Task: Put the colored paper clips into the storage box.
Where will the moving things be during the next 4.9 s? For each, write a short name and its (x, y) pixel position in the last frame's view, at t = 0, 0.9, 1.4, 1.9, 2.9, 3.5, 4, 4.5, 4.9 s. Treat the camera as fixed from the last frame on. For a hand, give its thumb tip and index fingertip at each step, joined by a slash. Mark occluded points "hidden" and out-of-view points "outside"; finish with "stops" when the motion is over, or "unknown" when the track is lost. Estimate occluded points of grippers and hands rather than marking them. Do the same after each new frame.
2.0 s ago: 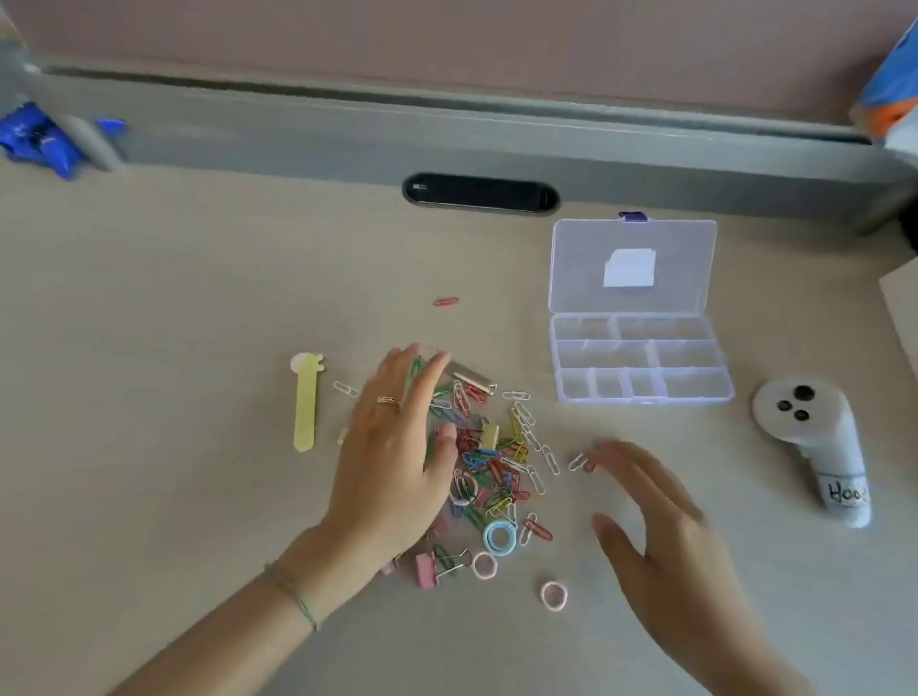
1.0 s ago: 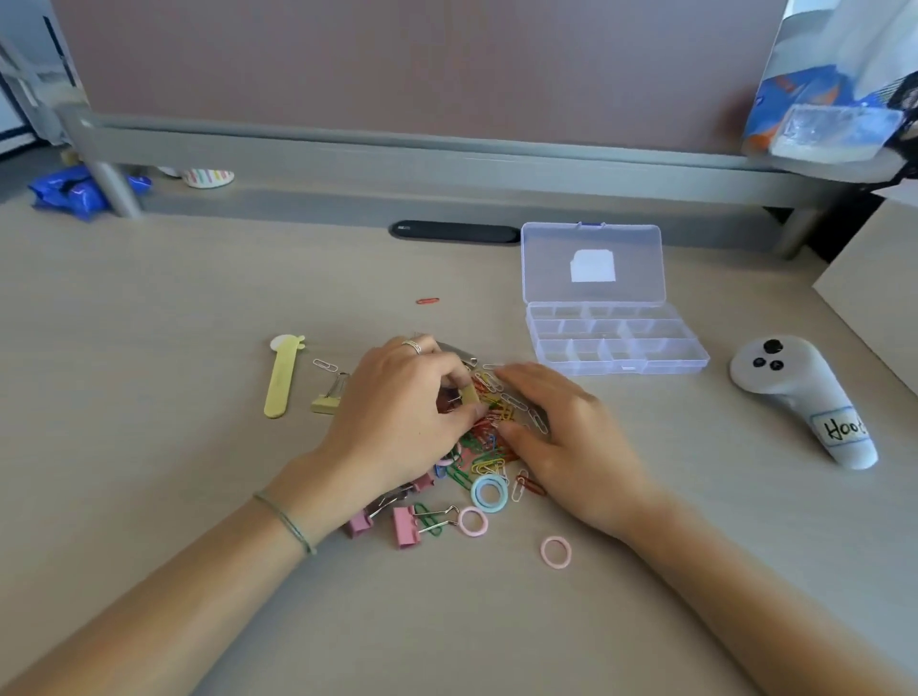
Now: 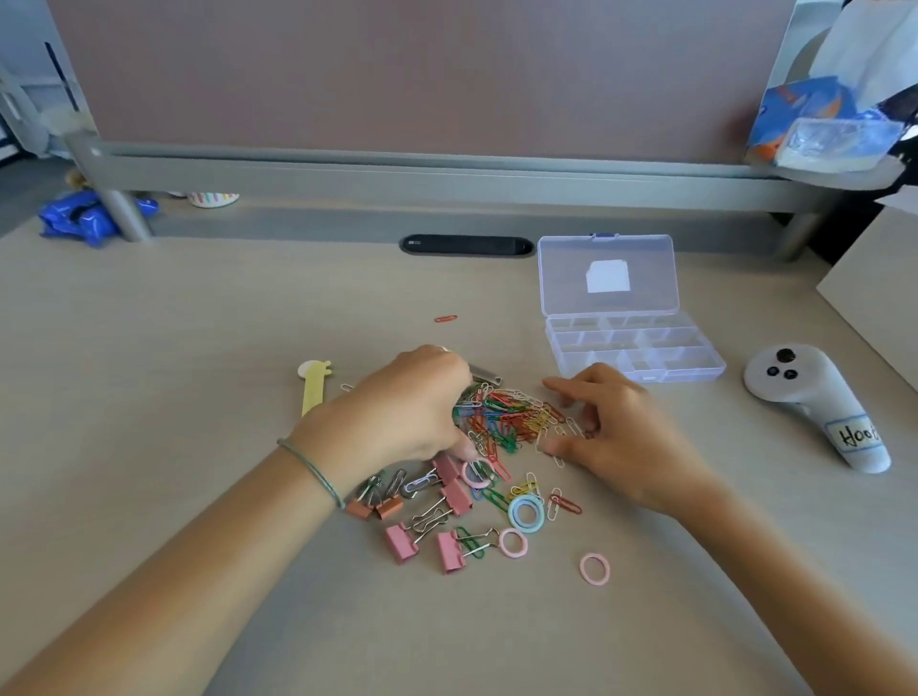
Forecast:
clear plastic storage box: (618, 313) (618, 313) (618, 313) (618, 313) (618, 313) (583, 321) (573, 330) stops
bunch of small colored paper clips: (502, 416) (504, 405) (502, 413) (514, 382) (535, 327) hidden hidden hidden hidden
left hand: (480, 456)/(454, 411) (514, 448)/(509, 385) (480, 449)/(490, 395) (488, 322)/(507, 332) (545, 289)/(565, 279) (535, 259)/(527, 289) (547, 262)/(538, 308) (551, 268)/(534, 316) (533, 259)/(534, 310)
right hand: (541, 439)/(542, 377) (515, 391)/(513, 382) (494, 420)/(504, 397) (512, 377)/(538, 393) (604, 256)/(572, 245) (575, 388)/(558, 283) (595, 402)/(570, 308) (593, 405)/(567, 310) (590, 407)/(563, 314)

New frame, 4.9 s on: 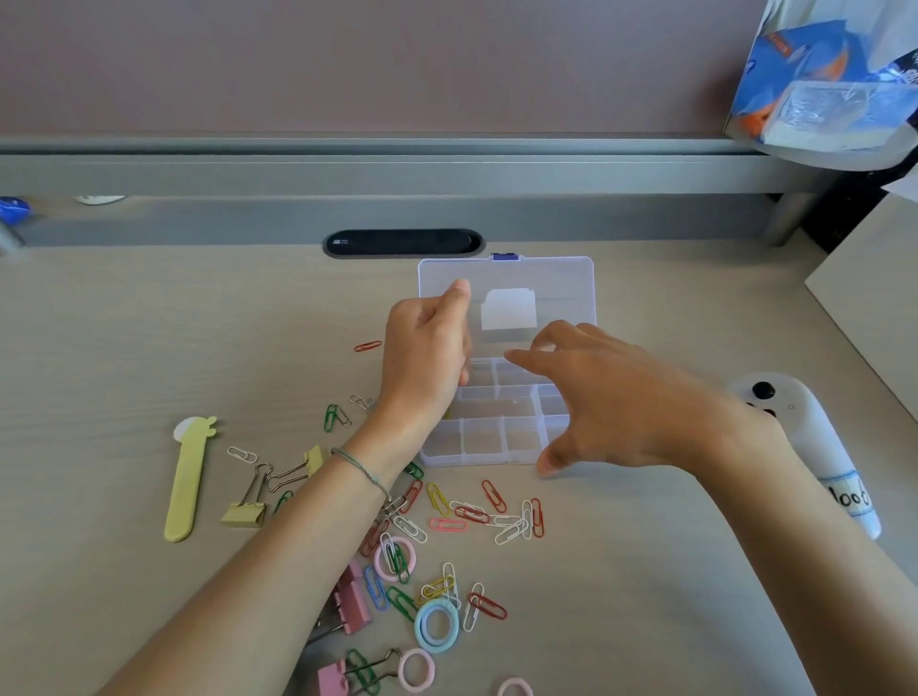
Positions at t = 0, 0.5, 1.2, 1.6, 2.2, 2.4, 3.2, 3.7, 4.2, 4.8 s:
bunch of small colored paper clips: hidden hidden (475, 407) (485, 370) (496, 396) (497, 404) (461, 413) stops
left hand: (456, 282)/(453, 353) (470, 282)/(474, 352) (471, 286)/(486, 352) (467, 277)/(507, 354) (478, 283)/(515, 357) (472, 287)/(517, 361) (445, 317)/(451, 341) (426, 393)/(407, 390) (420, 395)/(404, 397) (407, 396)/(401, 390)
right hand: (526, 467)/(498, 344) (523, 468)/(496, 345) (523, 471)/(498, 350) (521, 474)/(495, 341) (521, 467)/(500, 310) (524, 465)/(500, 318) (516, 389)/(487, 321) (461, 369)/(438, 371) (441, 382)/(441, 390) (443, 386)/(431, 393)

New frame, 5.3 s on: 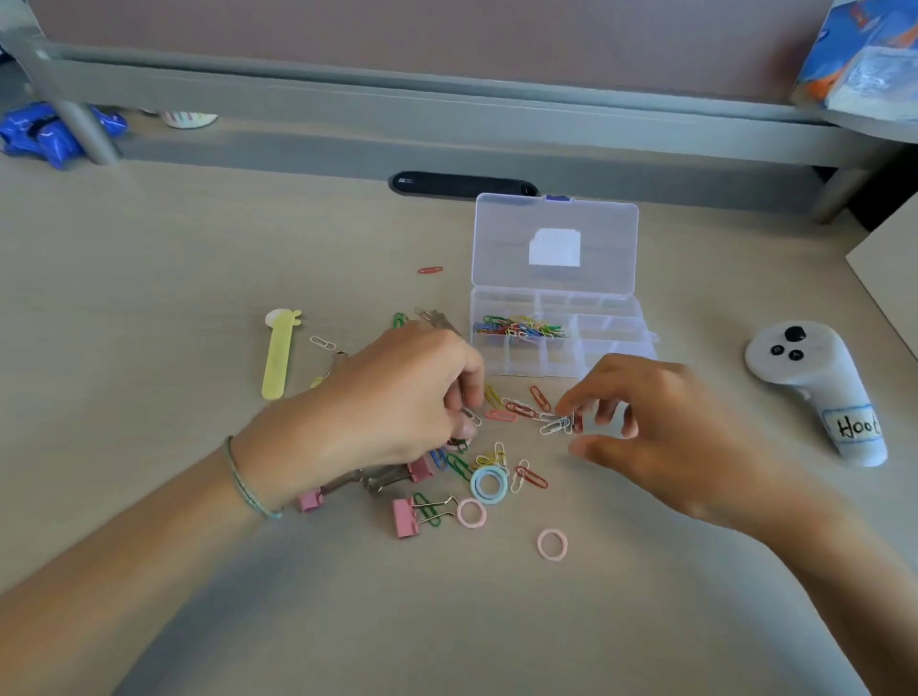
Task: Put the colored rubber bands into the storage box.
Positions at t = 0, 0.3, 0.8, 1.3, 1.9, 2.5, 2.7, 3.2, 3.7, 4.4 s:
large pink rubber band: (456, 435) (458, 435) (456, 437) (491, 452) (496, 478) (504, 463) (507, 460) (486, 342) (494, 345) (488, 358)
large light blue rubber band: (489, 484) (490, 485) (500, 467) (518, 447) (527, 455) (546, 427) (550, 417) (529, 297) (526, 327) (487, 358)
left hand: (473, 429)/(470, 409) (461, 431)/(465, 410) (460, 440)/(460, 416) (468, 453)/(458, 435) (470, 430)/(470, 428) (522, 459)/(505, 443) (519, 459)/(503, 447) (494, 341)/(481, 329) (495, 335)/(485, 331) (456, 329)/(467, 322)
right hand: (571, 448)/(553, 421) (487, 492)/(480, 458) (496, 472)/(504, 454) (505, 452)/(519, 452) (498, 469)/(488, 444) (541, 435)/(533, 428) (550, 423)/(543, 415) (532, 283)/(530, 283) (535, 304)/(521, 308) (501, 327)/(487, 329)

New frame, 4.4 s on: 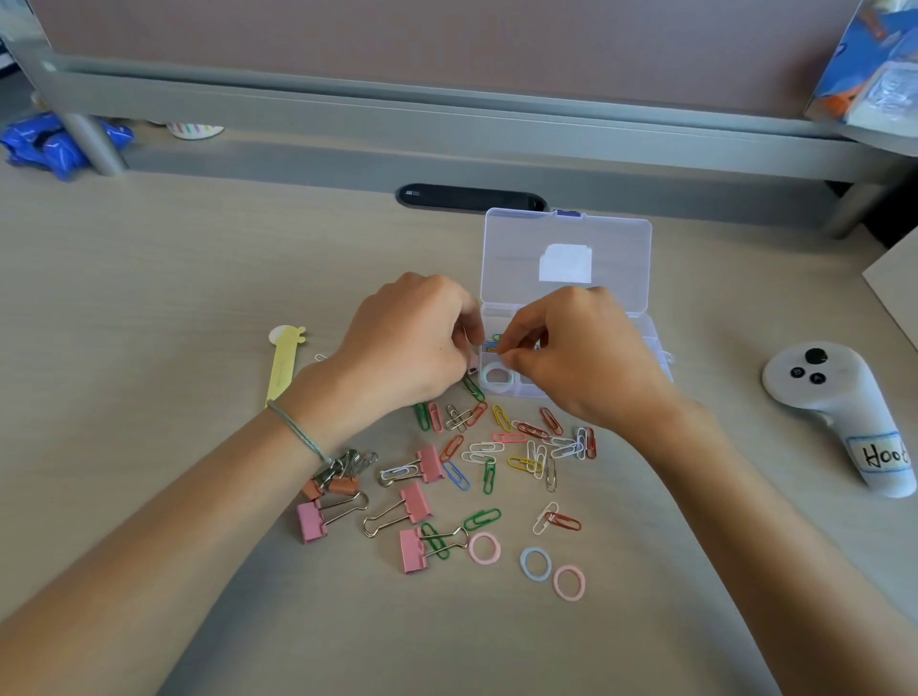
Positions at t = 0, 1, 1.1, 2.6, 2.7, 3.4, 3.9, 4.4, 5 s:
small blue rubber band: (535, 564) (535, 564) (535, 564) (520, 555) (522, 556) (586, 310) (552, 347) (530, 364) hidden
small pink rubber band: (485, 548) (485, 547) (485, 547) (481, 509) (477, 504) (535, 354) (532, 381) stops
thin pink rubber band: (569, 583) (574, 579) (568, 570) (537, 560) (540, 558) (588, 308) (556, 346) (534, 374) (534, 378)
left hand: (465, 348)/(476, 341) (508, 544)/(499, 515) (508, 546)/(497, 520) (489, 510)/(486, 511) (483, 505)/(480, 506) (537, 354)/(538, 348) (522, 366)/(532, 353) (492, 355)/(508, 346) (406, 407)/(422, 397)
right hand: (512, 347)/(497, 349) (567, 589)/(567, 576) (556, 587)/(538, 554) (503, 572)/(503, 539) (506, 568)/(512, 544) (580, 312)/(590, 317) (551, 353)/(553, 348) (536, 369)/(523, 356) (476, 529)/(472, 439)

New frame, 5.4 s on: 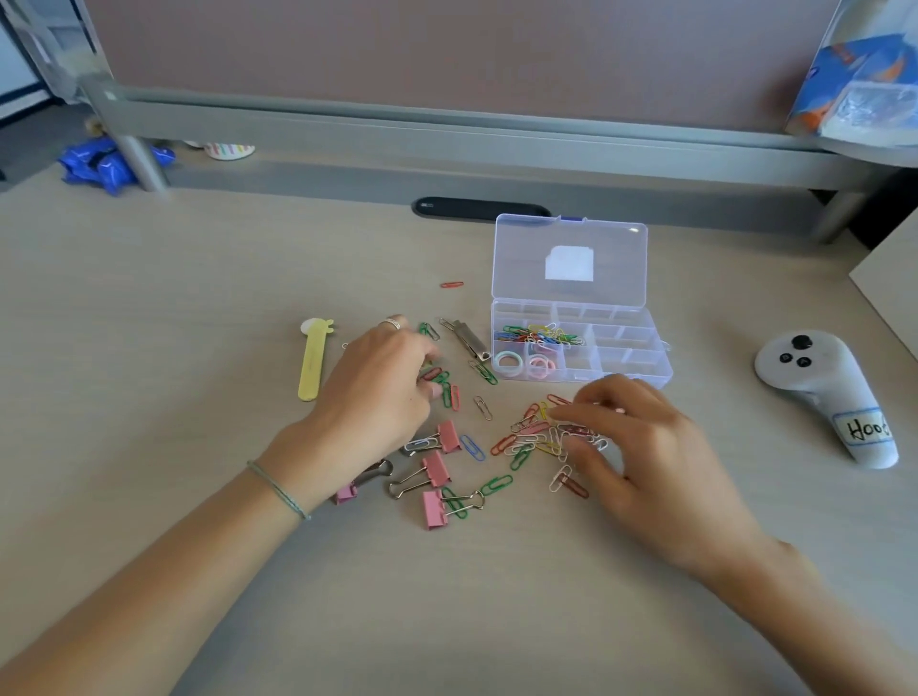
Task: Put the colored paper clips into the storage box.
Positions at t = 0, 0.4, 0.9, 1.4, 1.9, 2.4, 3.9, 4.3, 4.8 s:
bunch of large colored paper clips: (535, 433) (533, 432) (539, 437) (537, 444) (530, 451) (507, 444) (554, 417) (532, 402) (543, 392)
left hand: (440, 383)/(445, 355) (461, 385)/(477, 388) (500, 406)/(510, 390) (498, 398)/(494, 408) (506, 463)/(529, 419) (450, 408)/(474, 408) (571, 379)/(593, 345) (554, 369)/(546, 367) (558, 359)/(563, 373)
right hand: (573, 437)/(550, 413) (600, 459)/(587, 421) (552, 457)/(538, 413) (593, 445)/(579, 410) (555, 491)/(564, 390) (483, 446)/(483, 409) (533, 354)/(568, 369) (628, 404)/(613, 385) (639, 460)/(628, 437)

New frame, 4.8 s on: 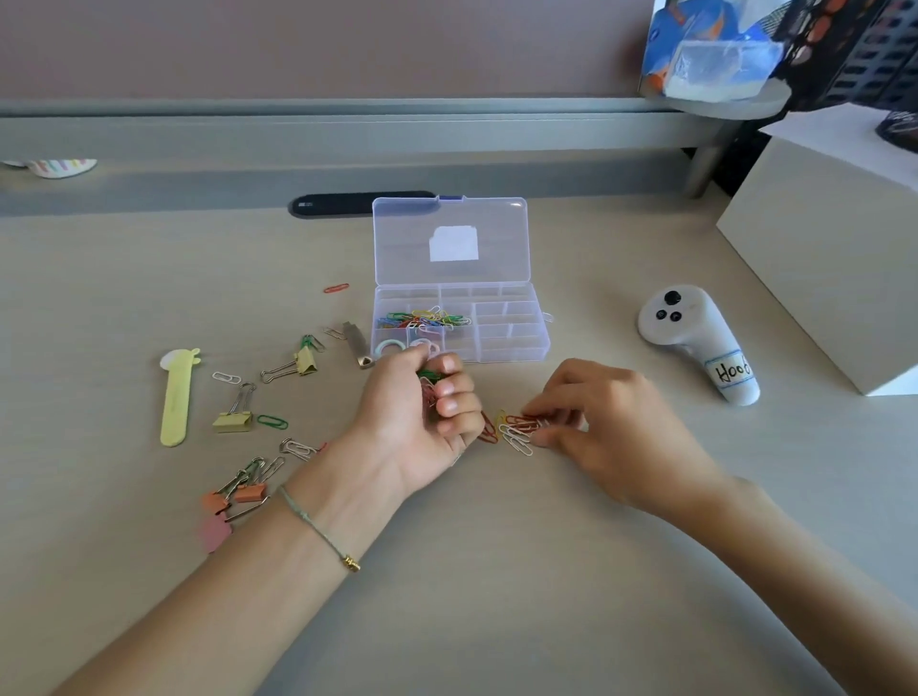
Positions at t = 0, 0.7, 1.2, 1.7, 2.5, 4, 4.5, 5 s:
bunch of large colored paper clips: (430, 390) (438, 391) (471, 410) (441, 361) (400, 292) (399, 329) stops
few red and white paper clips: (545, 423) (508, 375) (473, 329) (451, 318) (430, 307) (432, 288) (416, 317) hidden
left hand: (444, 352)/(443, 369) (457, 358)/(455, 364) (478, 360)/(515, 389) (347, 224)/(331, 245) (385, 206)/(384, 265) (396, 222)/(409, 257) (397, 317)/(394, 312) (391, 330)/(391, 317)
right hand: (535, 440)/(522, 419) (581, 435)/(579, 419) (487, 328)/(471, 329) (438, 273)/(428, 276) (449, 306)/(424, 308) (445, 295)/(420, 299) (431, 302)/(419, 305) (404, 314)/(414, 313)

